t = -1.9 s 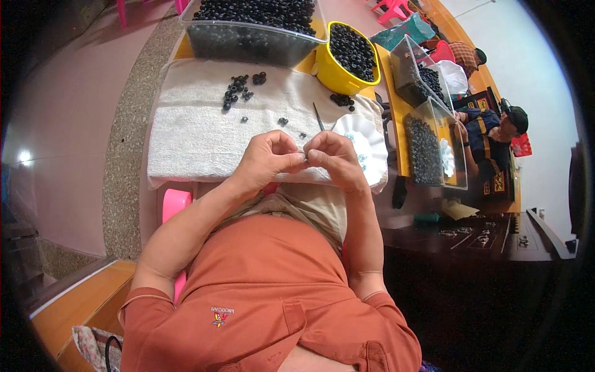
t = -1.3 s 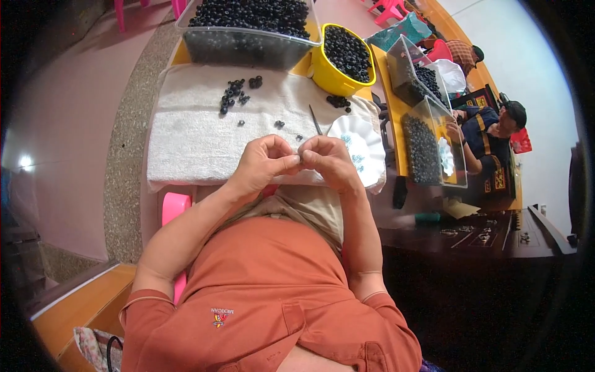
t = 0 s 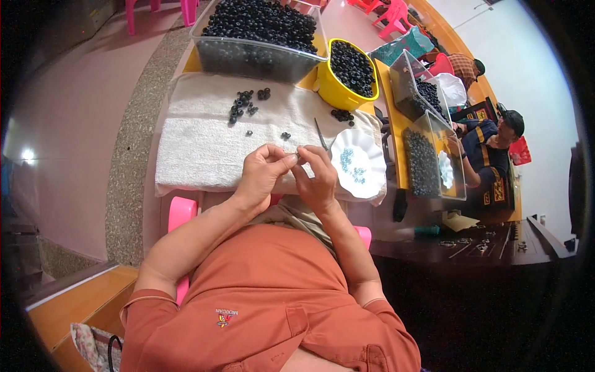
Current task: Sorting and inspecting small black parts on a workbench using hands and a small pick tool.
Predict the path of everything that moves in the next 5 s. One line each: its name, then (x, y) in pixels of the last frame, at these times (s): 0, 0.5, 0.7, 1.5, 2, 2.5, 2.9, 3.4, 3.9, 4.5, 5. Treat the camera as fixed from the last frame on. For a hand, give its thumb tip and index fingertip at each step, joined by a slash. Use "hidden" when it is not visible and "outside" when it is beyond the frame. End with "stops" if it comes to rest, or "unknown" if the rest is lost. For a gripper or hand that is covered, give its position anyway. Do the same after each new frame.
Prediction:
small black round part: (297, 156) (299, 156) (299, 155) (301, 158) (306, 163) (307, 165) (305, 163) hidden hidden hidden (298, 156)
left hand: (292, 157)/(285, 157) (294, 159)/(287, 157) (293, 158)/(287, 156) (296, 159)/(293, 157) (302, 163)/(302, 161) (303, 167)/(302, 165) (302, 164)/(300, 162) (302, 166)/(300, 163) (300, 167)/(296, 166) (297, 164)/(295, 164) (295, 157)/(294, 157)
right hand: (296, 163)/(301, 149) (297, 164)/(302, 151) (296, 164)/(303, 149) (298, 167)/(305, 153) (310, 170)/(309, 164) (310, 171)/(308, 166) (307, 169)/(307, 163) (306, 168)/(307, 165) (301, 167)/(308, 168) (302, 168)/(307, 165) (300, 165)/(299, 157)

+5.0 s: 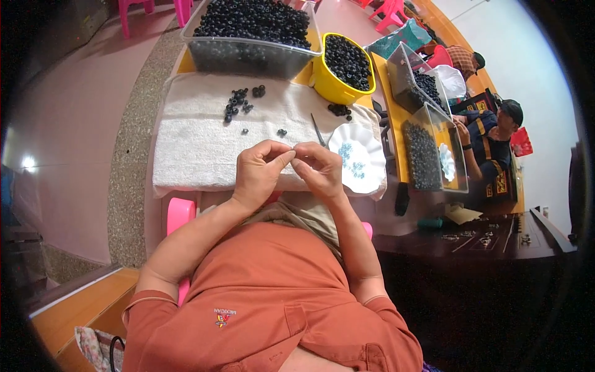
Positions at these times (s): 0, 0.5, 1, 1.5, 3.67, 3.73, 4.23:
right hand: (296, 161)/(296, 153) (299, 162)/(300, 159) (295, 161)/(296, 157) (304, 149)/(300, 146) (294, 163)/(297, 158) stops

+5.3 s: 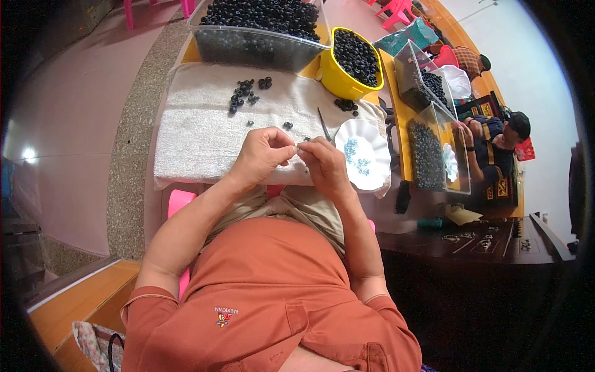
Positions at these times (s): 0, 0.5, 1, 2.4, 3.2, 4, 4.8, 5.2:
right hand: (303, 154)/(303, 148) (305, 152)/(302, 148) (303, 155)/(303, 152) (378, 147)/(379, 143) (306, 159)/(302, 150) (309, 154)/(306, 150) stops

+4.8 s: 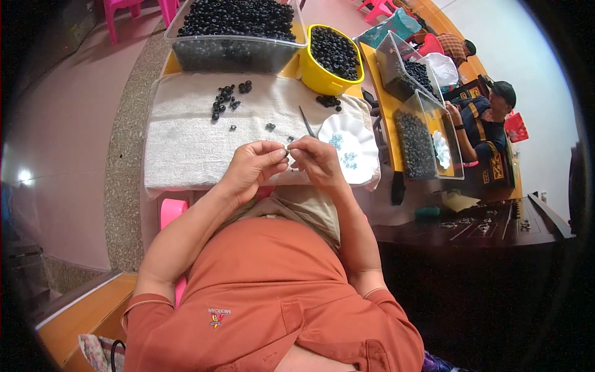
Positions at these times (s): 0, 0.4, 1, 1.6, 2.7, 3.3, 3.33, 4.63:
right hand: (294, 152)/(291, 150) (291, 152)/(288, 150) (290, 154)/(291, 151) (292, 154)/(288, 148) (309, 141)/(301, 136) (306, 142)/(300, 139) (306, 142)/(300, 140) (296, 151)/(292, 147)

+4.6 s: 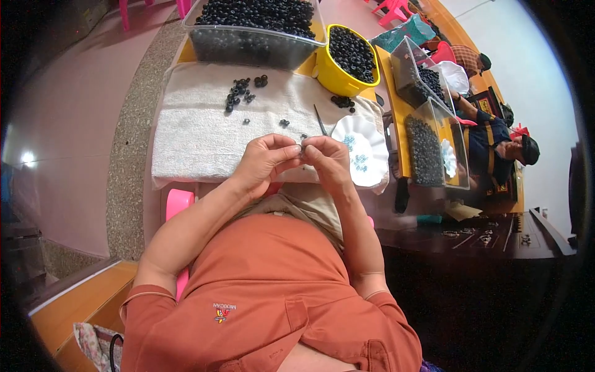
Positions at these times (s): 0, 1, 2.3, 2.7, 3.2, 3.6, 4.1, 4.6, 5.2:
small black round part: (302, 149) (301, 148) (297, 151) (325, 133) hidden hidden hidden hidden hidden
left hand: (295, 147)/(293, 144) (294, 148)/(294, 145) (294, 155)/(294, 151) (298, 150)/(296, 148) (300, 153)/(299, 151) (311, 170)/(307, 160) outside outside/(328, 366) (326, 213)/(323, 207)
right hand: (309, 149)/(305, 145) (302, 150)/(303, 146) (298, 158)/(302, 147) (326, 134)/(329, 125) (381, 74)/(380, 67) (375, 119)/(373, 114) (330, 140)/(329, 134) (321, 136)/(319, 129) (321, 134)/(321, 128)

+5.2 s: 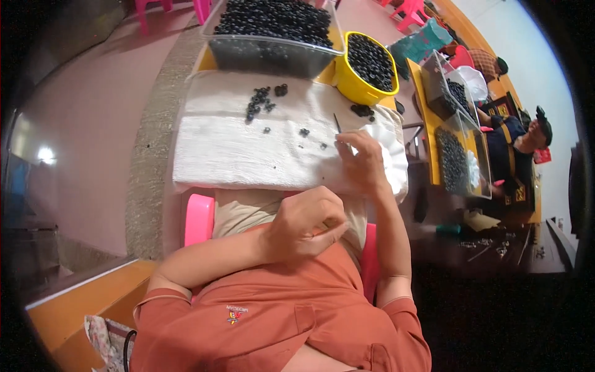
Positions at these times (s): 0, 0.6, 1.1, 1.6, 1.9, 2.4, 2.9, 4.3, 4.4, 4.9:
small black round part: hidden hidden (262, 120) (295, 140) (302, 146) (302, 154) (303, 152) (313, 175) stops
left hand: (343, 224)/(340, 218) (331, 208)/(323, 208) (327, 195)/(319, 193) (293, 148)/(292, 142) (296, 151)/(298, 146) (296, 155)/(296, 151) (298, 154)/(300, 151) (307, 171)/(307, 169) stops
right hand: (340, 144)/(340, 138) (256, 121)/(255, 112) (266, 123)/(265, 116) (301, 142)/(297, 135) (305, 152)/(299, 143) (306, 161)/(305, 154) (305, 163)/(304, 153) (390, 165)/(388, 158) (390, 164)/(387, 158) (387, 162)/(382, 156)

